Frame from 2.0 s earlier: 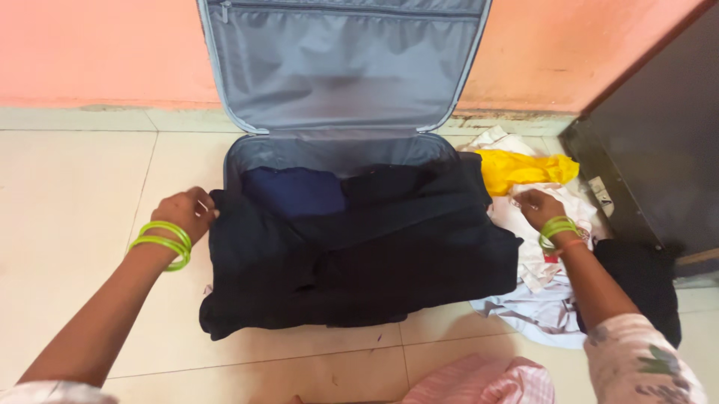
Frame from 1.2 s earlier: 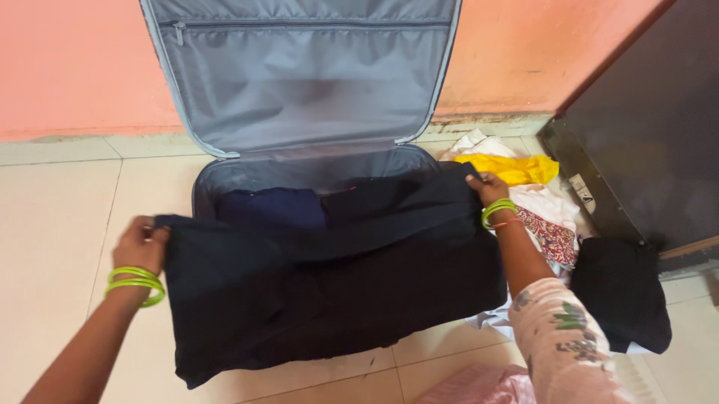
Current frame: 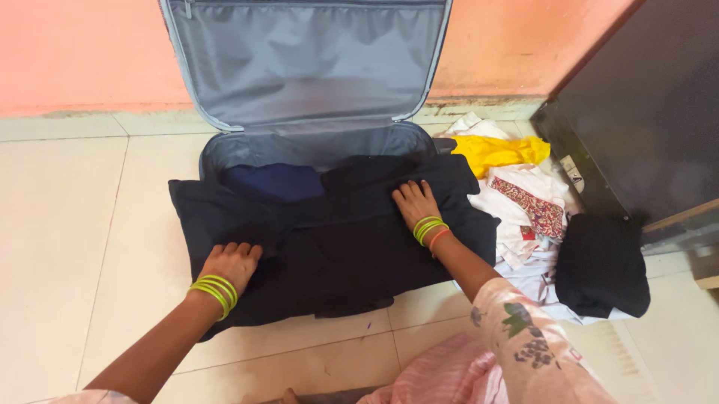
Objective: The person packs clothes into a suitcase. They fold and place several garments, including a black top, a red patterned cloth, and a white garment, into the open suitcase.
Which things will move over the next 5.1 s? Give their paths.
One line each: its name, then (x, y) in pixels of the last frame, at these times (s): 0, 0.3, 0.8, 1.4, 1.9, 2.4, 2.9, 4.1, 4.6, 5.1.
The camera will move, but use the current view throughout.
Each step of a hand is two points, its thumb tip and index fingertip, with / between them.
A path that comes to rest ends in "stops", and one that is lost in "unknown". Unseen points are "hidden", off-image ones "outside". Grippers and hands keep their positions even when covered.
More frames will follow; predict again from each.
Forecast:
black garment: (331, 247) (336, 248) (338, 252) (339, 255) (339, 250) (326, 226) (330, 238) stops
left hand: (249, 265)/(254, 254) (247, 274)/(252, 264) (198, 220)/(190, 198) (206, 221)/(208, 193) (198, 229)/(198, 200) (166, 201)/(154, 161) (184, 230)/(173, 201) (248, 277)/(245, 249) stops
right hand: (403, 205)/(396, 192) (413, 212)/(408, 206) (469, 173)/(483, 167) (457, 182)/(472, 163) (462, 185)/(456, 167) (475, 183)/(473, 146) (457, 185)/(460, 163) (476, 219)/(475, 207) (487, 219)/(490, 213) (489, 206)/(494, 197)

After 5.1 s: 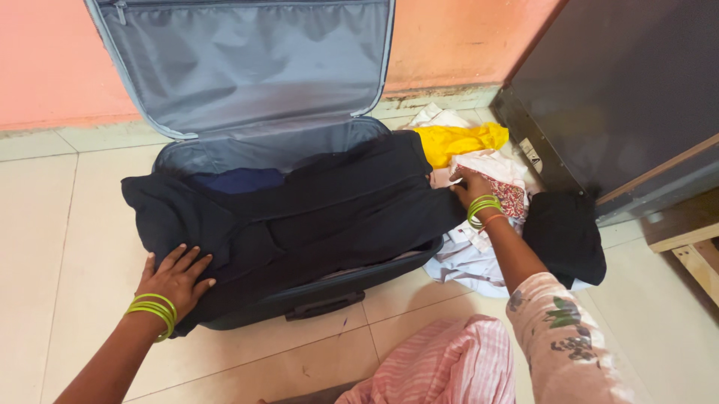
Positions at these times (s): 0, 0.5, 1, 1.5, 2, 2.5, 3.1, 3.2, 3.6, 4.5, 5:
right hand: (451, 188)/(454, 179) (443, 184)/(432, 194) (436, 179)/(426, 179) (432, 182)/(430, 162) (437, 189)/(424, 163) (438, 183)/(427, 156) (430, 179)/(426, 166) (431, 180)/(426, 167) (432, 184)/(428, 160) (430, 181)/(425, 160) (426, 173)/(424, 152)

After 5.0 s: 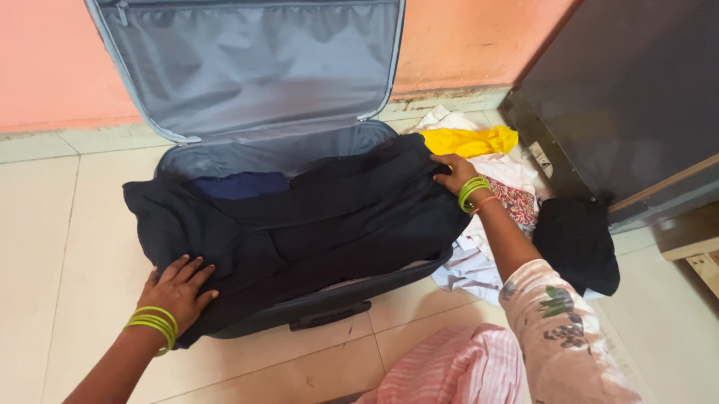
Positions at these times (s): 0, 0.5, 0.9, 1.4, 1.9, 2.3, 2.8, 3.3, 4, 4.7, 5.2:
black garment: (298, 236) (295, 234) (297, 234) (295, 234) (295, 235) (296, 233) (268, 237) (264, 238) (265, 239) (269, 236) (264, 240)
left hand: (215, 294)/(209, 266) (215, 291)/(210, 262) (215, 292)/(210, 264) (214, 292)/(209, 264) (214, 294)/(209, 265) (215, 294)/(209, 266) (217, 289)/(211, 261) (215, 287)/(208, 262) (294, 271)/(289, 277) (297, 264)/(292, 241) (368, 280)/(365, 250)
right hand: (434, 178)/(432, 156) (464, 214)/(461, 212) (469, 205)/(470, 202) (450, 174)/(439, 177) (435, 184)/(432, 160) (441, 189)/(430, 164) (358, 197)/(343, 169) (347, 245)/(347, 219) (364, 249)/(366, 232) (350, 227)/(363, 209) (346, 230)/(341, 194)

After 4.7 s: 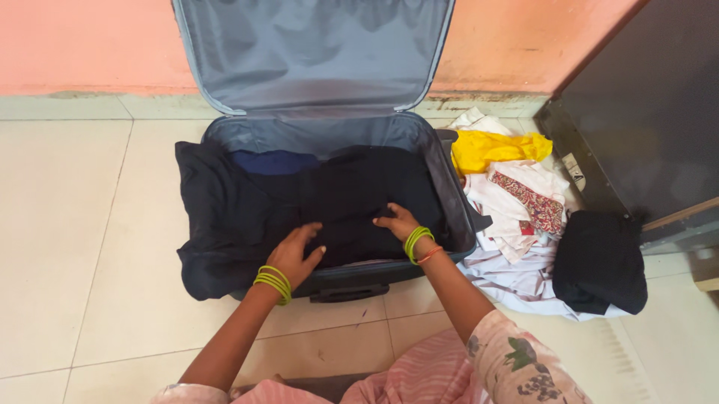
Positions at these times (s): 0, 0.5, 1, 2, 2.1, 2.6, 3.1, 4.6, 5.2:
black garment: (298, 219) (294, 221) (293, 221) (225, 228) (221, 231) (221, 222) (218, 216) (307, 190) (279, 168)
left hand: (323, 248)/(321, 225) (389, 271)/(390, 242) (393, 275)/(370, 240) (184, 275)/(186, 260) (178, 282)/(167, 277) (194, 276)/(169, 297) (191, 248)/(126, 250) (231, 163)/(228, 127) (214, 223)/(236, 209)
right hand: (375, 221)/(389, 205) (372, 222)/(370, 187) (363, 211)/(371, 183) (201, 194)/(194, 152) (216, 203)/(208, 166) (350, 251)/(346, 228) (353, 253)/(348, 245) (370, 149)/(363, 124) (337, 201)/(320, 185)

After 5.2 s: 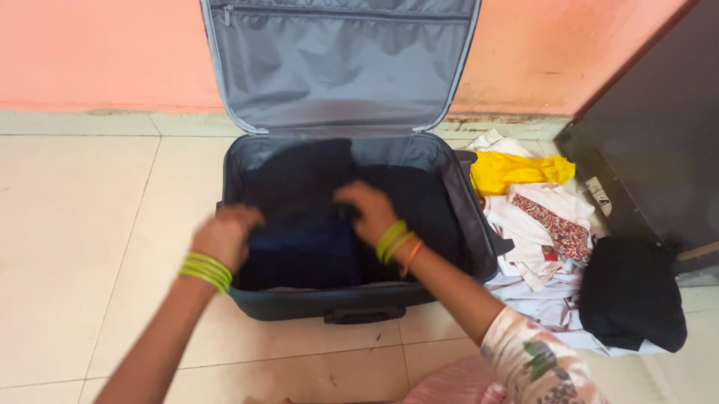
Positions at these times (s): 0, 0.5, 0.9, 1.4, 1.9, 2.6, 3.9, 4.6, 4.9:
black garment: (301, 185) (302, 228) (300, 235) (303, 240) (300, 245) (298, 229) stops
left hand: (240, 236)/(261, 223) (286, 282)/(286, 256) (276, 279)/(276, 247) (269, 282)/(266, 266) (287, 300)/(266, 264) (268, 264)/(261, 264) (285, 318)/(277, 285) (275, 334)/(278, 290) (285, 322)/(274, 294)
right hand: (355, 217)/(338, 201) (340, 282)/(327, 245) (329, 215)/(336, 188) (302, 213)/(318, 182) (272, 213)/(291, 184) (323, 291)/(315, 269) (398, 308)/(404, 290) (399, 308)/(400, 289) (388, 312)/(393, 290)

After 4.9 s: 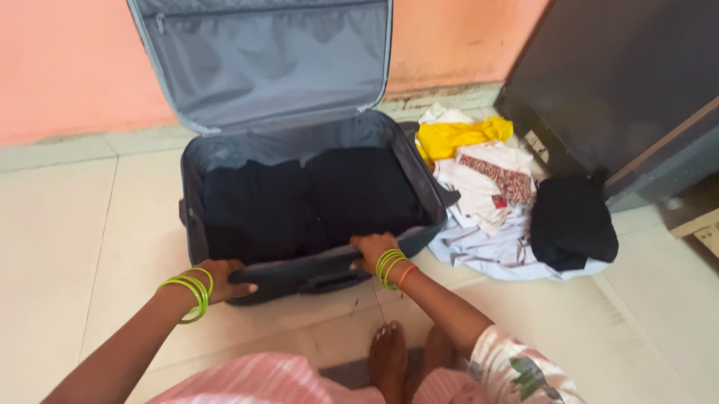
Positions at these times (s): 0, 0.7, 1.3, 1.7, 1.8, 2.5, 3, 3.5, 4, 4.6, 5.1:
left hand: (255, 287)/(242, 267) (263, 266)/(263, 217) (270, 268)/(264, 218) (271, 269)/(263, 217) (272, 268)/(263, 216) (277, 264)/(264, 216) (311, 208)/(293, 181) (312, 212)/(295, 185) (299, 257)/(290, 241) (291, 264)/(284, 251) (257, 230)/(242, 211)
right hand: (353, 267)/(355, 248) (365, 248)/(364, 211) (362, 252)/(361, 214) (361, 252)/(359, 213) (361, 251)/(359, 213) (359, 250)/(358, 211) (357, 250)/(356, 211) (357, 249)/(356, 211) (359, 244)/(360, 217) (361, 233)/(365, 235) (361, 232)/(368, 239)

